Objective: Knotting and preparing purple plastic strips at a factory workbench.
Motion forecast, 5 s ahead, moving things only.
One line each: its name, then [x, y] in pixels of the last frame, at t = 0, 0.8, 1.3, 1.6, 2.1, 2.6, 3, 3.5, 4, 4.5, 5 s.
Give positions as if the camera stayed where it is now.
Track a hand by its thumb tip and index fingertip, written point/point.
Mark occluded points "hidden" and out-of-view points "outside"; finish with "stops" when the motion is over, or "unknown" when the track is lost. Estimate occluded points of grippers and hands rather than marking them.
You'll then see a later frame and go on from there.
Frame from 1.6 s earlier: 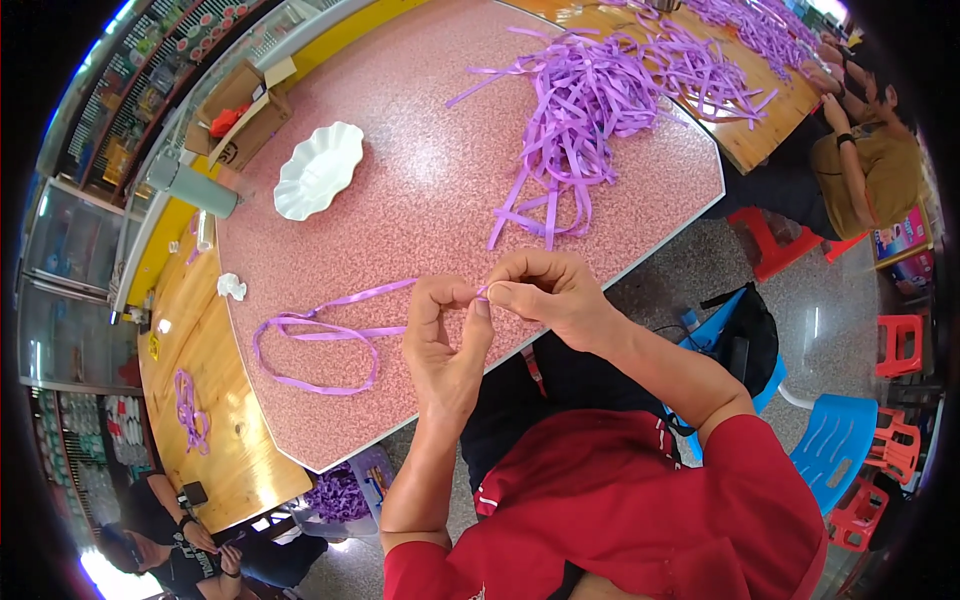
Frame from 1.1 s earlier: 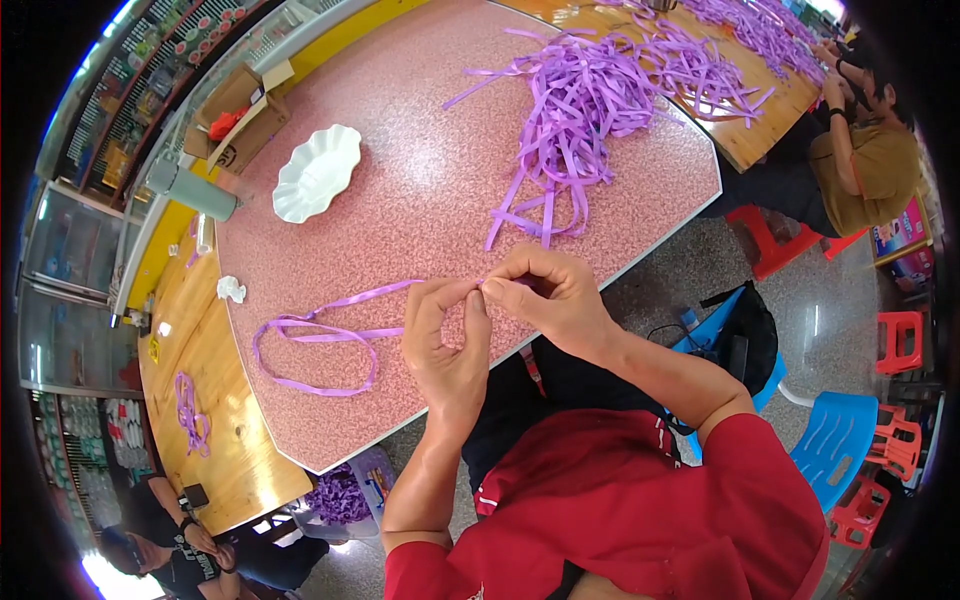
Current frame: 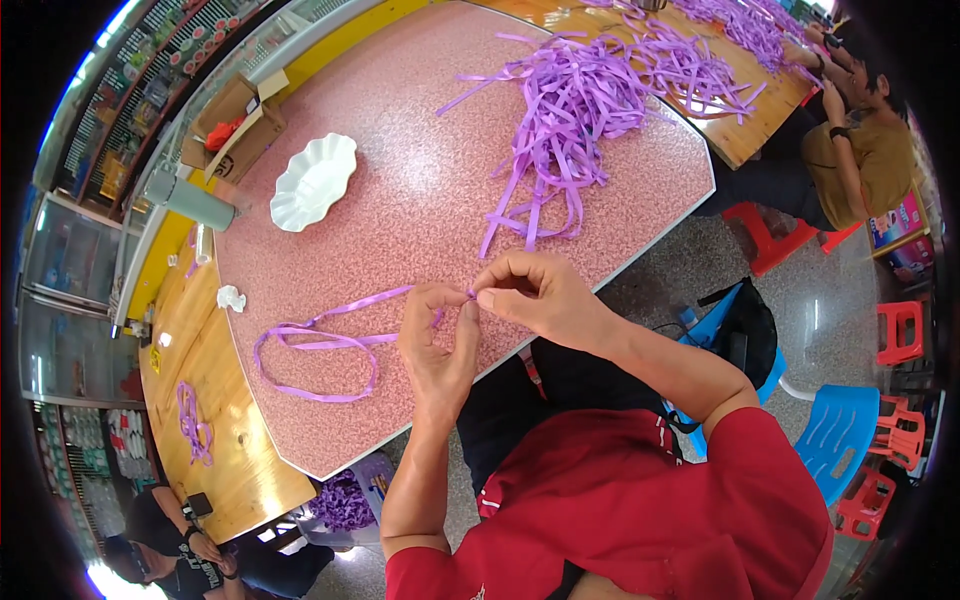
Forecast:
purple plastic strip: [471, 295] [488, 303] [489, 309] [484, 316] [477, 299] [466, 315] [461, 321] [421, 292] [426, 255] [469, 274] [470, 273]
left hand: [470, 309]/[461, 301] [483, 316]/[474, 307] [493, 319]/[482, 301] [477, 321]/[474, 309] [443, 326]/[435, 280] [442, 312]/[464, 280] [432, 321]/[457, 284] [269, 360]/[277, 317] [244, 367]/[251, 335] [260, 329]/[233, 319] [514, 320]/[520, 276]
right hand: [486, 299]/[478, 296] [498, 305]/[491, 299] [506, 306]/[503, 304] [502, 316]/[511, 306] [500, 299]/[505, 302] [491, 315]/[491, 315] [490, 319]/[493, 317] [545, 255]/[548, 248] [592, 177]/[589, 183] [639, 161]/[616, 158] [544, 284]/[504, 268]

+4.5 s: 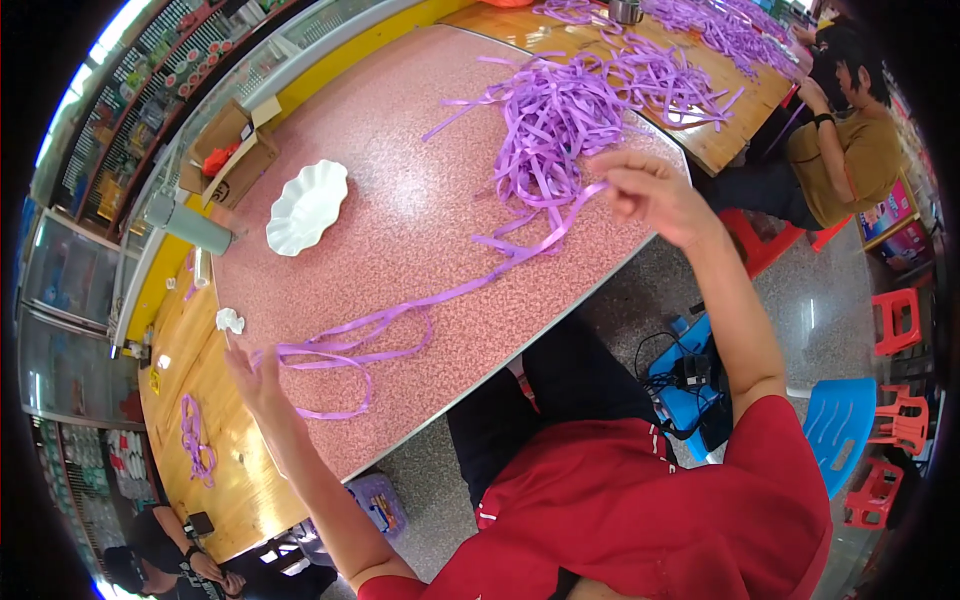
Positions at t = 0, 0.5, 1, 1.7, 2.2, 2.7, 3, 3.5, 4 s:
purple plastic strip: [458, 291] [456, 289] [473, 286] [447, 295] [412, 304] [447, 295] [447, 296] [446, 302] [406, 310]
left hand: [261, 348]/[234, 338] [499, 333]/[500, 290] [490, 321]/[474, 305] [474, 314]/[479, 316] [480, 321]/[477, 306] [491, 332]/[481, 323] [493, 332]/[486, 321] [478, 348]/[472, 339] [441, 335]/[432, 332]
right hand: [615, 175]/[593, 174] [525, 297]/[487, 283] [512, 312]/[511, 303] [511, 317]/[491, 297] [509, 315]/[500, 300] [509, 318]/[500, 308] [508, 319]/[502, 310] [510, 324]/[501, 313] [470, 326]/[466, 320]

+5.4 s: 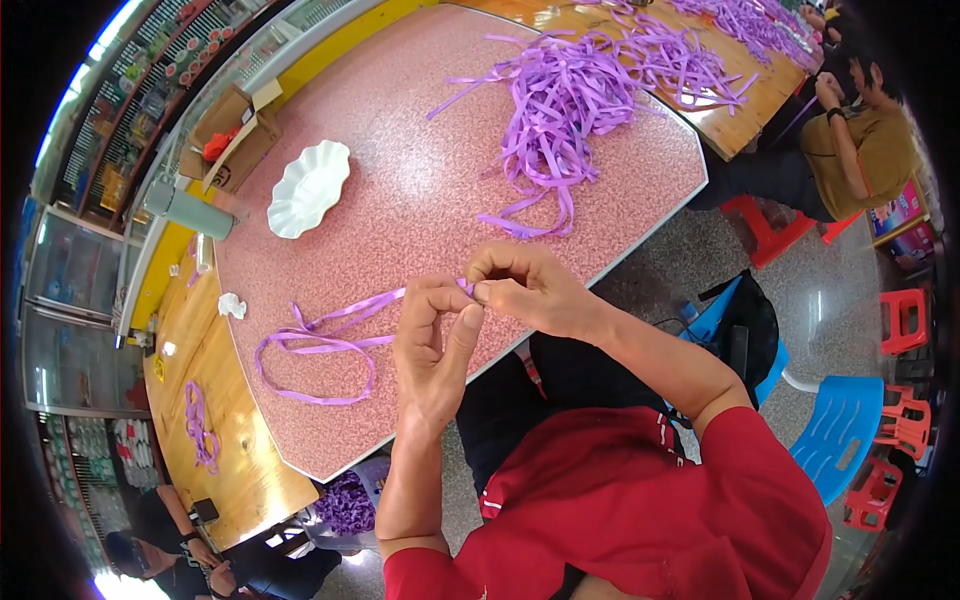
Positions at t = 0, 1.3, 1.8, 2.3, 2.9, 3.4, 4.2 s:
purple plastic strip: [396, 295] [410, 290] [409, 289] [414, 287] [415, 288] [424, 288] [437, 287]
left hand: [473, 309]/[469, 310] [459, 296]/[463, 289] [461, 295]/[462, 290] [464, 307]/[449, 297] [478, 315]/[472, 314] [437, 313]/[434, 313] [455, 305]/[468, 326]
right hand: [479, 299]/[477, 302] [480, 305]/[478, 294] [482, 291]/[482, 292] [479, 291]/[477, 295] [483, 286]/[473, 284] [490, 303]/[486, 295] [503, 289]/[495, 281]

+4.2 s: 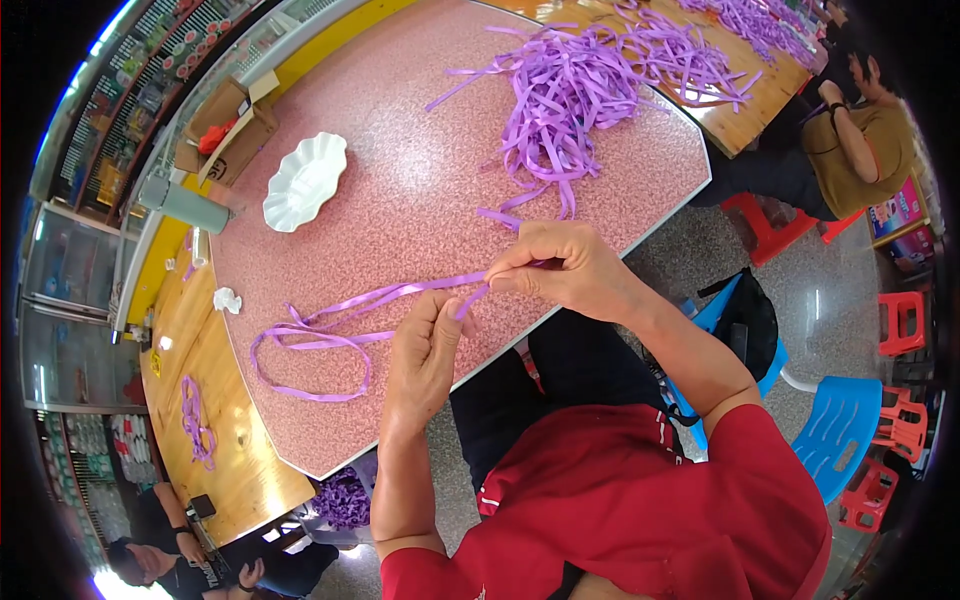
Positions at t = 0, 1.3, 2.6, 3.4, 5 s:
knotted purple plastic strip loop: [322, 343] [308, 349] [336, 343] [188, 430] [188, 430]
left hand: [454, 302]/[466, 323] [418, 356]/[416, 353] [271, 335]/[265, 338] [210, 336]/[218, 322] [490, 324]/[485, 301]
right hand: [503, 286]/[495, 277] [477, 350]/[480, 342] [484, 300]/[492, 300] [483, 285]/[489, 293] [509, 312]/[505, 299]

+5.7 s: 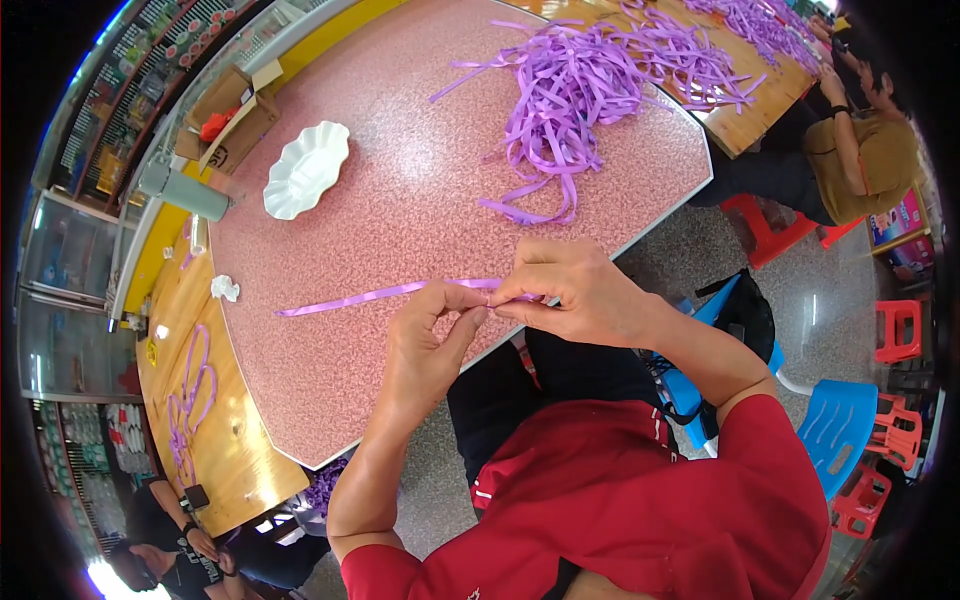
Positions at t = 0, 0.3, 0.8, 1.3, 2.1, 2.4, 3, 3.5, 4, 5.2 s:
purple plastic strip: [420, 286] [421, 286] [436, 287] [384, 295] [398, 295] [400, 294] [402, 293] [391, 295] [394, 293] [387, 308]
left hand: [480, 312]/[478, 304] [483, 315]/[481, 306] [467, 328]/[462, 322] [482, 310]/[483, 302] [454, 298]/[465, 291] [461, 297]/[459, 284] [470, 288]/[473, 286] [474, 283]/[468, 275] [472, 283]/[465, 275] [473, 286]/[464, 282]
right hand: [510, 311]/[501, 297] [514, 309]/[504, 296] [504, 286]/[501, 283] [488, 286]/[489, 298] [491, 301]/[485, 292] [488, 302]/[479, 289] [489, 284]/[489, 288] [483, 275]/[477, 285] [489, 267]/[486, 284] [486, 273]/[485, 271]

